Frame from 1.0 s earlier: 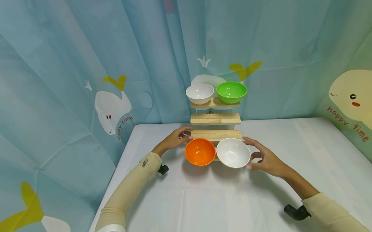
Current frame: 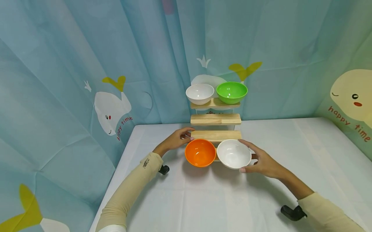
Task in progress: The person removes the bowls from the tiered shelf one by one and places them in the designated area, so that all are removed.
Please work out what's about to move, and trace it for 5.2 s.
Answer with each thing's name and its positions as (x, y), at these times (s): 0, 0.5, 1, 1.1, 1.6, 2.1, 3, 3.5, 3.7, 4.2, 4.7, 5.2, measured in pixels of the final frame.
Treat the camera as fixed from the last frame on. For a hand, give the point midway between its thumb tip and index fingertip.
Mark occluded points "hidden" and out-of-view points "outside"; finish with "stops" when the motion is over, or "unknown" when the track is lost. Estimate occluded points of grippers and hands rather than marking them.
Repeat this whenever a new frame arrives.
white plastic bowl: (234, 154) (234, 154) (234, 154) (234, 154) (237, 155) (239, 155) (233, 161) (226, 168) (223, 172) (214, 182) (207, 189) (203, 190)
right hand: (246, 155) (246, 154) (245, 155) (246, 155) (248, 154) (251, 154) (247, 160) (239, 166) (236, 170) (227, 179) (220, 186) (216, 187)

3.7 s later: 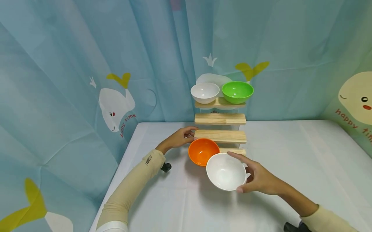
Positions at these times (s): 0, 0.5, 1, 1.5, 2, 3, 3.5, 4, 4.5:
white plastic bowl: (227, 172) (217, 182) (210, 189) (206, 190) (201, 190) (191, 188) (188, 189) (185, 188) (182, 189)
right hand: (240, 170) (231, 180) (224, 186) (219, 187) (213, 187) (203, 186) (200, 186) (197, 185) (195, 185)

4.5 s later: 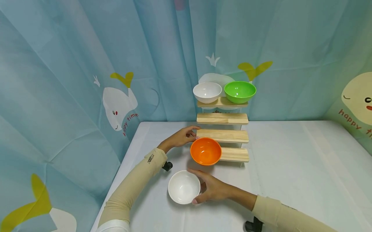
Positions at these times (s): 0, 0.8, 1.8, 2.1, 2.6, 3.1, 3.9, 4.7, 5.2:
right hand: (197, 184) (195, 185) (196, 185) (199, 185) (209, 190) (224, 188) (240, 161) (224, 153) (219, 152)

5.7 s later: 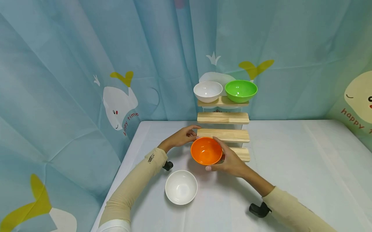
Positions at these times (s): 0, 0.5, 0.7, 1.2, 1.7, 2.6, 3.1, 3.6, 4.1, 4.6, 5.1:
orange plastic bowl: (206, 151) (206, 151) (206, 151) (209, 151) (213, 154) (216, 161) (217, 166) (218, 170) (217, 176) (216, 183) (215, 187)
right hand: (216, 152) (215, 151) (215, 151) (218, 151) (222, 153) (226, 161) (228, 166) (228, 169) (228, 175) (227, 182) (226, 185)

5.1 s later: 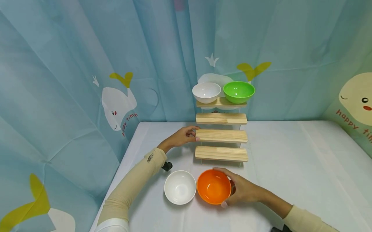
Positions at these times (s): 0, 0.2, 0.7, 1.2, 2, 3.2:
right hand: (225, 185) (226, 185) (226, 186) (228, 185) (260, 134) (259, 86)

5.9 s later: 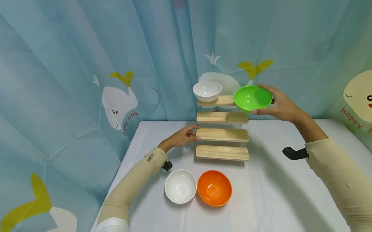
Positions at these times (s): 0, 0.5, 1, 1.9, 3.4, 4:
green plastic bowl: (253, 99) (259, 106) (262, 117) (264, 143) (260, 177) (254, 188)
right hand: (263, 98) (270, 106) (273, 117) (275, 143) (271, 176) (265, 186)

